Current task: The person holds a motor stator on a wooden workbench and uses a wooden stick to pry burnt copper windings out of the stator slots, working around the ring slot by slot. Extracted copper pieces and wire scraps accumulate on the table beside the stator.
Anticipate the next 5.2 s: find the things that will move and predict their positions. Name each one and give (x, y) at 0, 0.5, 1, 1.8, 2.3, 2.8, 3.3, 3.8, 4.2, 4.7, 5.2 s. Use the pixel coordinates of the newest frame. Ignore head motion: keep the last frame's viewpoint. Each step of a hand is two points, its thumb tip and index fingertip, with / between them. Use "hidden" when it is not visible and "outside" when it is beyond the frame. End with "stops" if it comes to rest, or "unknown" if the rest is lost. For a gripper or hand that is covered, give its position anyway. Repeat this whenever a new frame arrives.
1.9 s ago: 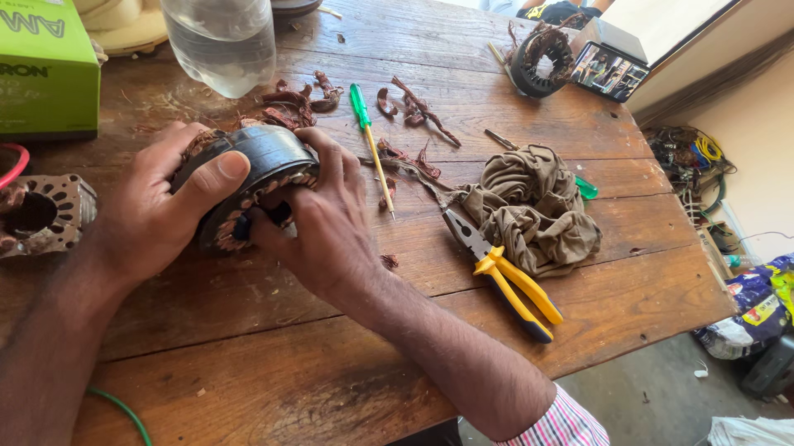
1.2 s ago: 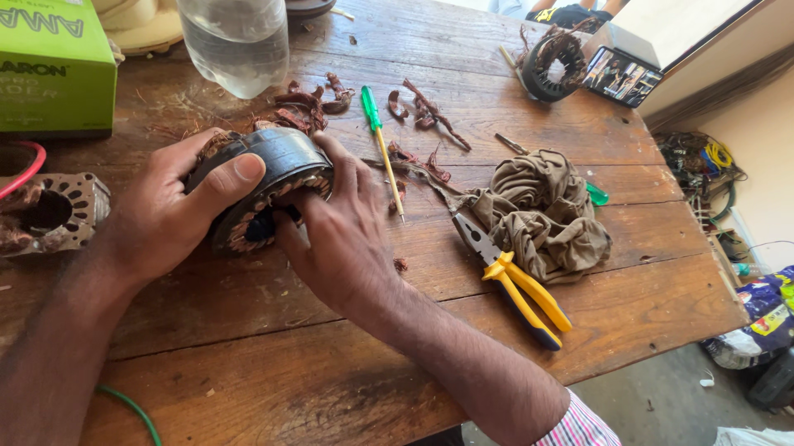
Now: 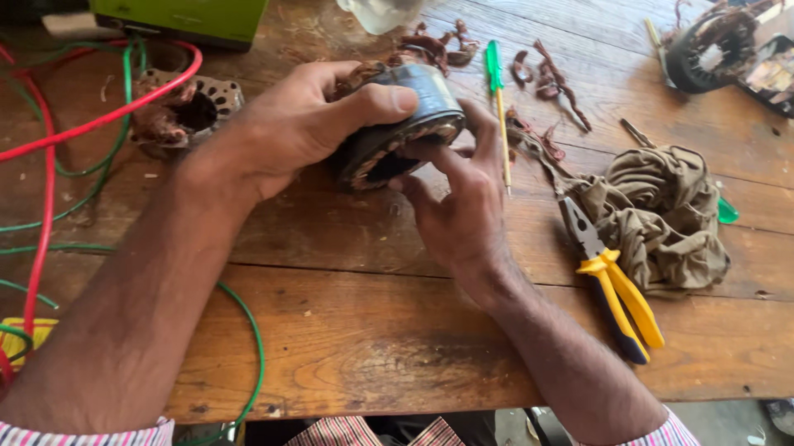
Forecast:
black motor stator with copper windings: (399, 124) (399, 124) (398, 123) (395, 121) (397, 120) (389, 119) (395, 120) (399, 120) (385, 122) stops
left hand: (405, 99)/(418, 112) (404, 99)/(418, 103) (401, 105)/(421, 111) (383, 67)/(397, 115) (394, 76)/(373, 73) (384, 71)/(358, 93) (388, 71)/(372, 116) (387, 72)/(370, 132) (383, 66)/(370, 122) (374, 65)/(357, 92) (368, 64)/(347, 88)
right hand: (398, 180)/(405, 144) (393, 188)/(405, 149) (405, 174)/(409, 148) (405, 181)/(410, 156) (380, 158)/(399, 145) (384, 135)/(408, 77) (384, 155)/(396, 141) (396, 170)/(396, 153) (388, 157)/(393, 142) (394, 147)/(401, 143) (383, 147)/(387, 137)

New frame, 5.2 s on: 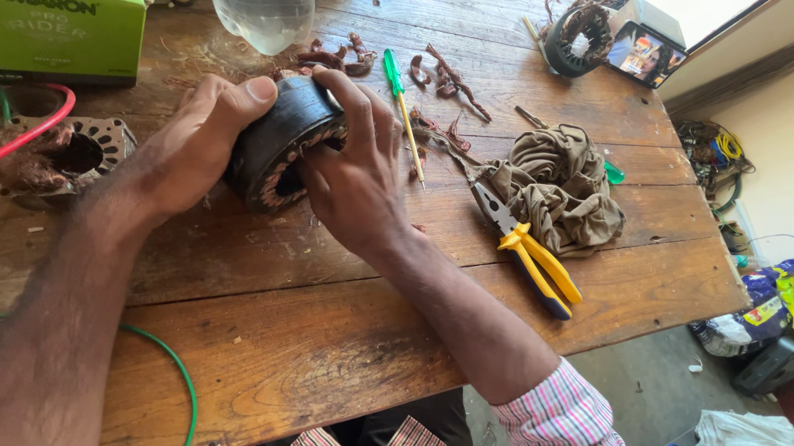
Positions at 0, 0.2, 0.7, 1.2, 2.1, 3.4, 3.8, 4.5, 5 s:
black motor stator with copper windings: (287, 140) (294, 143) (292, 144) (266, 172) (215, 242) (215, 230) (233, 205) (232, 206) (247, 189)
left hand: (256, 84)/(249, 110) (261, 82)/(261, 119) (263, 92)/(277, 133) (226, 124)/(235, 145) (192, 191)/(191, 191) (200, 179)/(215, 176) (228, 163)/(229, 174) (225, 170)/(217, 188) (201, 147)/(225, 171)
right hand: (293, 163)/(295, 152) (373, 189)/(357, 178) (561, 179)/(568, 168) (647, 73)/(650, 48) (639, 68)/(661, 48) (636, 75)/(654, 46) (650, 69)/(664, 53) (650, 70)/(659, 58) (675, 52)/(676, 32)

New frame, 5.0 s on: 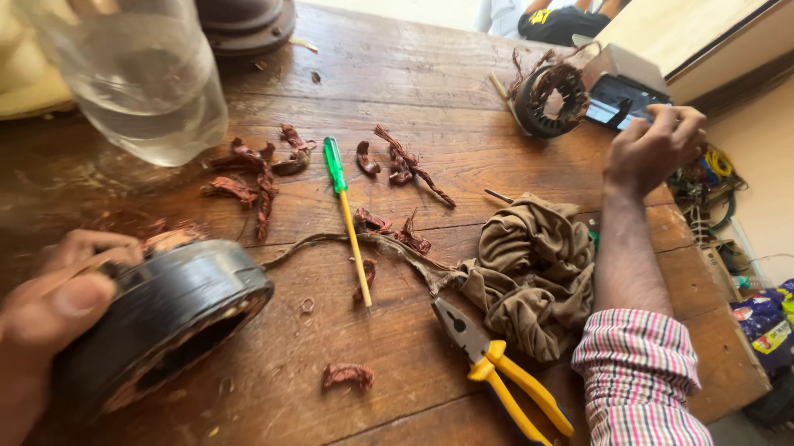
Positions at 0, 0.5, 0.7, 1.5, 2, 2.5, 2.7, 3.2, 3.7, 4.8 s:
black motor stator with copper windings: (161, 320) (196, 293) (181, 304) (191, 291) (196, 286) (195, 285) (196, 284) (192, 288) stops
left hand: (88, 288)/(137, 295) (138, 239)/(184, 264) (109, 257)/(171, 270) (116, 258)/(191, 276) (118, 248)/(182, 254) (118, 243)/(160, 232) (118, 242)/(160, 233) (117, 243)/(178, 244) (115, 245)/(180, 254) (112, 254)/(186, 266)
right hand: (658, 112)/(657, 91) (431, 191)/(431, 170) (261, 358)/(245, 340) (227, 333)/(210, 311) (217, 325)/(215, 297) (217, 329)/(213, 308) (223, 329)/(215, 308) (220, 332)/(217, 311) (217, 337)/(213, 316) (220, 324)/(212, 295)

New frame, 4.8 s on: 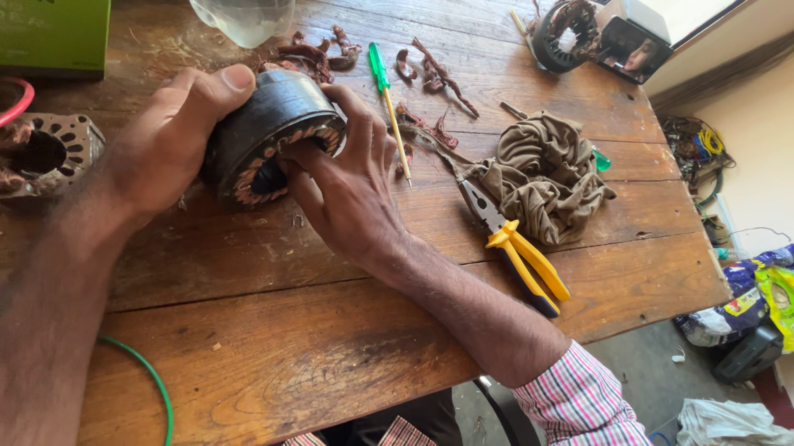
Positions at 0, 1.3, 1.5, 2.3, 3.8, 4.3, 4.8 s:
green-handled screwdriver with yellow shaft: (391, 109) (436, 80) (474, 81) (389, 219) (331, 271) (328, 257) (336, 255)
left hand: (237, 72)/(268, 120) (238, 82)/(239, 112) (235, 86)/(239, 141) (244, 88)/(252, 130) (245, 87)/(237, 106) (238, 88)/(241, 123) (235, 85)/(236, 107)
right hand: (290, 175)/(285, 151) (450, 87)/(454, 52) (463, 113)/(453, 86) (335, 192)/(337, 176) (313, 250)/(303, 232) (304, 233)/(290, 213) (329, 223)/(291, 205)

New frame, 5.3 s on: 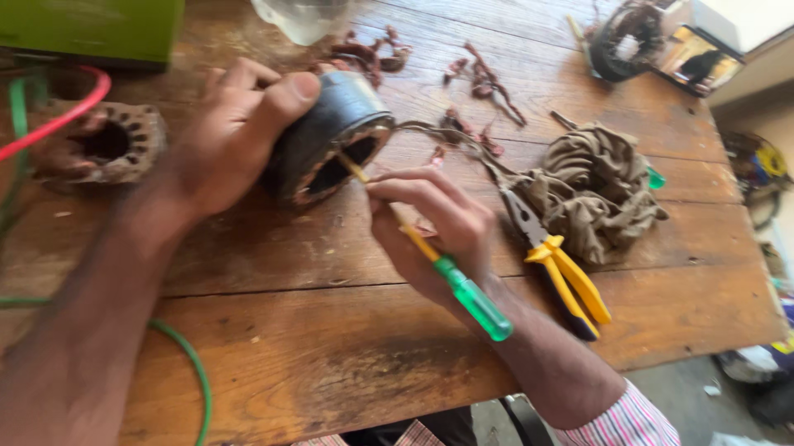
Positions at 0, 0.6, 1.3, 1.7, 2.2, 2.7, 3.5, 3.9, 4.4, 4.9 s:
green-handled screwdriver with yellow shaft: (422, 244) (394, 240) (393, 231) (391, 252) (389, 252) (386, 239) (395, 232) (450, 243) (468, 248) (449, 254)
left hand: (301, 87)/(290, 94) (289, 83)/(261, 96) (289, 81)/(290, 111) (288, 88)/(259, 90) (285, 90)/(255, 93) (288, 83)/(265, 100) (285, 85)/(294, 128) (296, 91)/(297, 132) (297, 91)/(306, 128) (297, 91)/(308, 130)
right hand: (378, 201)/(375, 186) (353, 212)/(349, 187) (353, 196)/(340, 166) (349, 217)/(336, 191) (350, 220)/(335, 194) (346, 210)/(331, 183) (347, 192)/(338, 160) (397, 189)/(390, 179) (405, 210)/(395, 202) (391, 217)/(381, 202)

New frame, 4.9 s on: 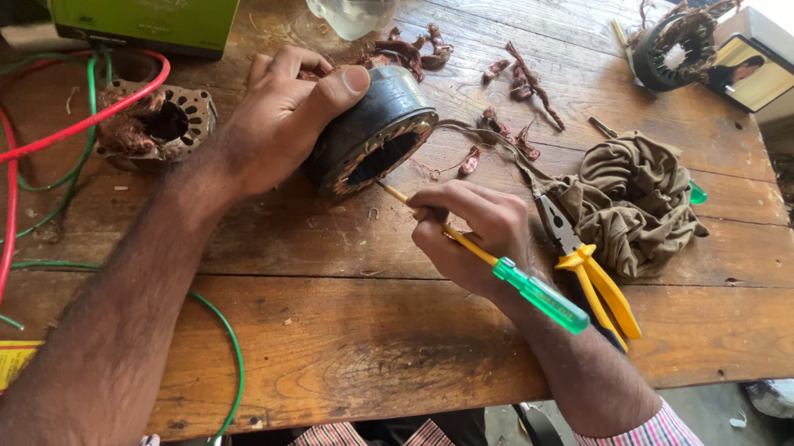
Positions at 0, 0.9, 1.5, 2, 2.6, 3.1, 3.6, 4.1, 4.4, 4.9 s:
black motor stator with copper windings: (371, 131) (361, 133) (358, 125) (374, 122) (379, 111) (389, 108) (362, 114) (357, 115) stops
green-handled screwdriver with yellow shaft: (481, 253) (478, 245) (492, 215) (453, 263) (480, 238) (469, 252) (466, 251) (481, 267) (490, 263) (495, 257)
left hand: (347, 82)/(348, 123) (336, 78)/(314, 73) (334, 61)/(321, 81) (356, 69)/(328, 18) (366, 124)/(365, 80) (428, 160)/(437, 134) (365, 172)/(360, 153) (363, 171)/(348, 165) (361, 168)/(352, 152) (354, 174)/(341, 164)
right hand: (425, 212)/(416, 197) (433, 207)/(408, 184) (445, 186)/(417, 173) (412, 211)/(387, 189) (430, 198)/(406, 177) (415, 211)/(412, 172) (411, 207)/(405, 182) (423, 208)/(421, 187) (432, 207)/(431, 186) (444, 201)/(437, 180)

